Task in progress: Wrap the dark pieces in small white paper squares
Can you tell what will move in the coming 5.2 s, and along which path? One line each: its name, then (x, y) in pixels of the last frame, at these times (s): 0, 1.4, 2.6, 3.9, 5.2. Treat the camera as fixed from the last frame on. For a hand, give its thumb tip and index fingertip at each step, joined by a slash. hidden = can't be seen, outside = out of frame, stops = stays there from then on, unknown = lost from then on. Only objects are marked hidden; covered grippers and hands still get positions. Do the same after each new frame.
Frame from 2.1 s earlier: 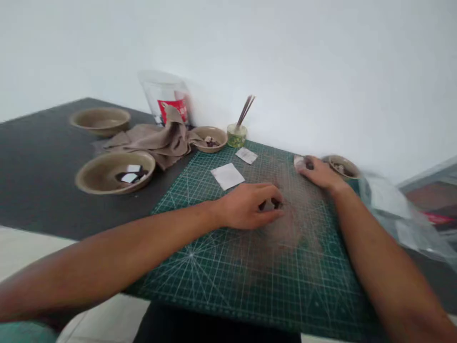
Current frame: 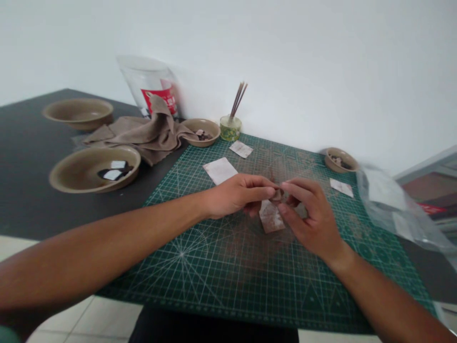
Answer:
small dark brown piece: (278, 194) (286, 199) (268, 216) (266, 213) (265, 219)
left hand: (278, 194)/(278, 197) (285, 203)/(282, 195) (263, 228)/(261, 205) (262, 232)/(264, 206) (262, 232)/(263, 206)
right hand: (283, 207)/(281, 188) (287, 211)/(287, 193) (270, 223)/(265, 220) (272, 220)/(274, 223) (269, 224)/(270, 229)

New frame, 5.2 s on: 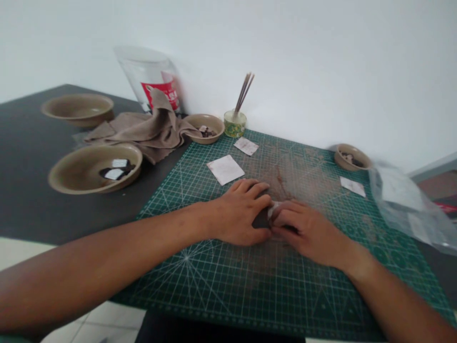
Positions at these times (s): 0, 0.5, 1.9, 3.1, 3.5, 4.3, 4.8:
dust-stained white sandpaper square: (274, 215) (277, 221) stops
small dark brown piece: (272, 220) (279, 217) (279, 201) (273, 211) (280, 204) (286, 229) (277, 223)
right hand: (277, 226)/(278, 231) (282, 224)/(283, 231) (280, 211)/(281, 215) (282, 218)/(280, 221) (285, 214)/(284, 218) (283, 231)/(288, 235) (284, 230)/(286, 236)

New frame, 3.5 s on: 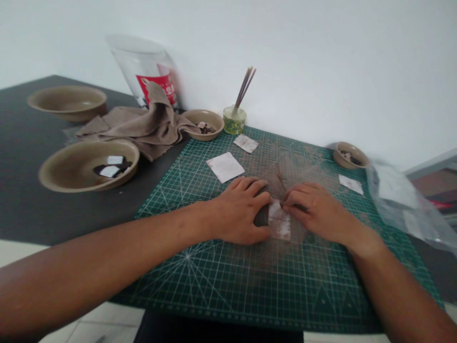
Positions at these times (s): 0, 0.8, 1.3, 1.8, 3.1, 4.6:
small dark brown piece: (283, 204) (288, 229) (280, 223) (279, 222) (272, 218) (276, 204)
right hand: (287, 214)/(286, 218) (286, 231)/(290, 235) (287, 230)/(288, 236) (283, 231)/(283, 234) (280, 224)/(280, 226) (282, 211)/(283, 216)

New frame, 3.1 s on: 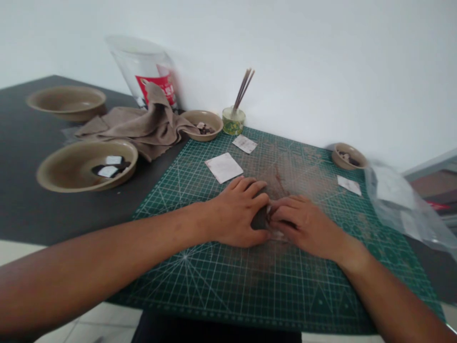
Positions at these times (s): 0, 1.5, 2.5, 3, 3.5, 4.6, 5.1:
small dark brown piece: (269, 217) (273, 203) (273, 206) (280, 213) (272, 212) (279, 215) (278, 214)
right hand: (277, 223)/(277, 225) (279, 210)/(280, 215) (280, 212)/(279, 215) (281, 218)/(280, 222) (278, 218)/(278, 221) (285, 222)/(285, 227) (281, 223)/(280, 228)

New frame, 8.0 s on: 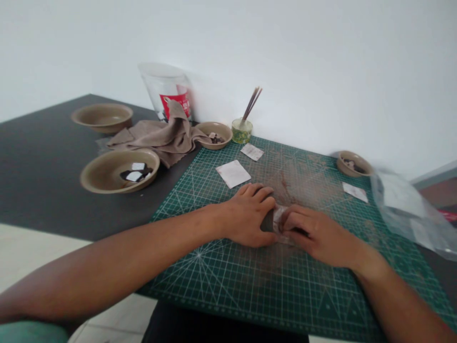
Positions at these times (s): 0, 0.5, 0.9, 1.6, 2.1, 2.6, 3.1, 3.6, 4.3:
small dark brown piece: (281, 227) (283, 208) (283, 207) (281, 211) (284, 216) (281, 218) (287, 211) (287, 226) (288, 213)
right hand: (287, 229)/(287, 234) (290, 216)/(289, 219) (288, 215)/(287, 218) (288, 217)/(285, 219) (286, 223)/(286, 225) (283, 223)/(283, 223) (287, 217)/(285, 217) (289, 228)/(285, 227) (290, 219)/(286, 219)

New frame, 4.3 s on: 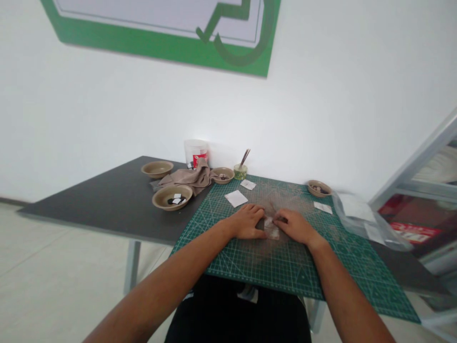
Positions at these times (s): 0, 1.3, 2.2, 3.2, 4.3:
small dark brown piece: (274, 220) (277, 223) (274, 219) (274, 230) (275, 217)

